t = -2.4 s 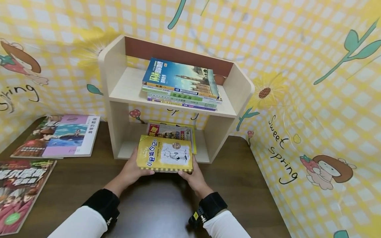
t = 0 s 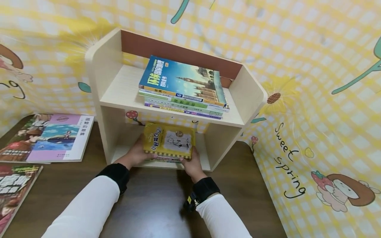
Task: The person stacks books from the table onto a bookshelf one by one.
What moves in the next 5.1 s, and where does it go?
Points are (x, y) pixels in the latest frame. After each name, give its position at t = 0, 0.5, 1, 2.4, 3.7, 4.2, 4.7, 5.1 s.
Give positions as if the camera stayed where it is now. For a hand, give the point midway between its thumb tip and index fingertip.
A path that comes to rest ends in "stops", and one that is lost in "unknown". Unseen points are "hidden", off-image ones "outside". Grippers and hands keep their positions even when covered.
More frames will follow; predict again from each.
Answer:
purple book with sea illustration: (61, 138) (61, 138) (61, 138) (62, 138) (40, 167) (62, 181) (128, 176) (140, 171)
left hand: (148, 143) (135, 153) (98, 172) (40, 150) (14, 192) (37, 213) (104, 202) (118, 195)
right hand: (181, 150) (181, 162) (175, 183) (161, 220) (153, 213) (146, 190) (143, 181) (154, 181)

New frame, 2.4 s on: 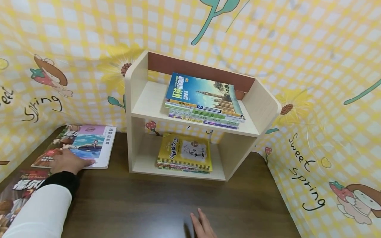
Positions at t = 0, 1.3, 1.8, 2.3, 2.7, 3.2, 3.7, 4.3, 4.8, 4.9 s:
purple book with sea illustration: (90, 145) (75, 171) (96, 183) (152, 182) (163, 177) (167, 181) (173, 200) (176, 207) (176, 206) (176, 202)
left hand: (72, 156) (54, 192) (76, 210) (131, 203) (143, 198) (146, 192) (139, 173) (148, 190) stops
right hand: (180, 225) (173, 217) (168, 193) (166, 185) (175, 186) (182, 182) (188, 192) (189, 195) (191, 193) (192, 189)

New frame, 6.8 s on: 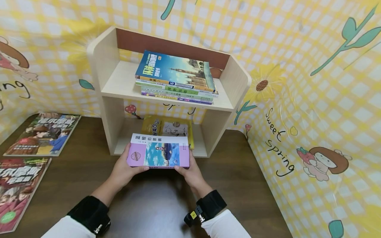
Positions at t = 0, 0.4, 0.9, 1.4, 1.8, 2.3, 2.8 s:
purple book with sea illustration: (159, 151) (162, 147) (164, 141) (165, 135) (165, 131) (165, 130) hidden
left hand: (135, 152) (139, 148) (144, 140) (148, 133) (147, 130) (148, 129) unknown
right hand: (176, 155) (178, 153) (179, 148) (180, 142) (179, 138) (179, 136) unknown

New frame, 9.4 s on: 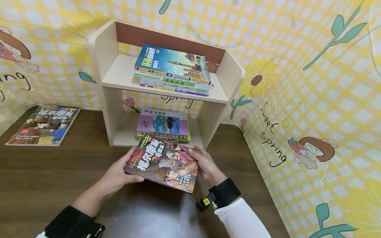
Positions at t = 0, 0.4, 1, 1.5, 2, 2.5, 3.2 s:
reddish-brown Sherlock Holmes book: (163, 163) (160, 152) (160, 143) (167, 124) (172, 94) (172, 84) (170, 73)
left hand: (136, 159) (131, 153) (128, 148) (132, 128) (135, 97) (140, 82) (139, 68)
right hand: (187, 147) (188, 146) (184, 152) (193, 134) (198, 107) (197, 93) (188, 81)

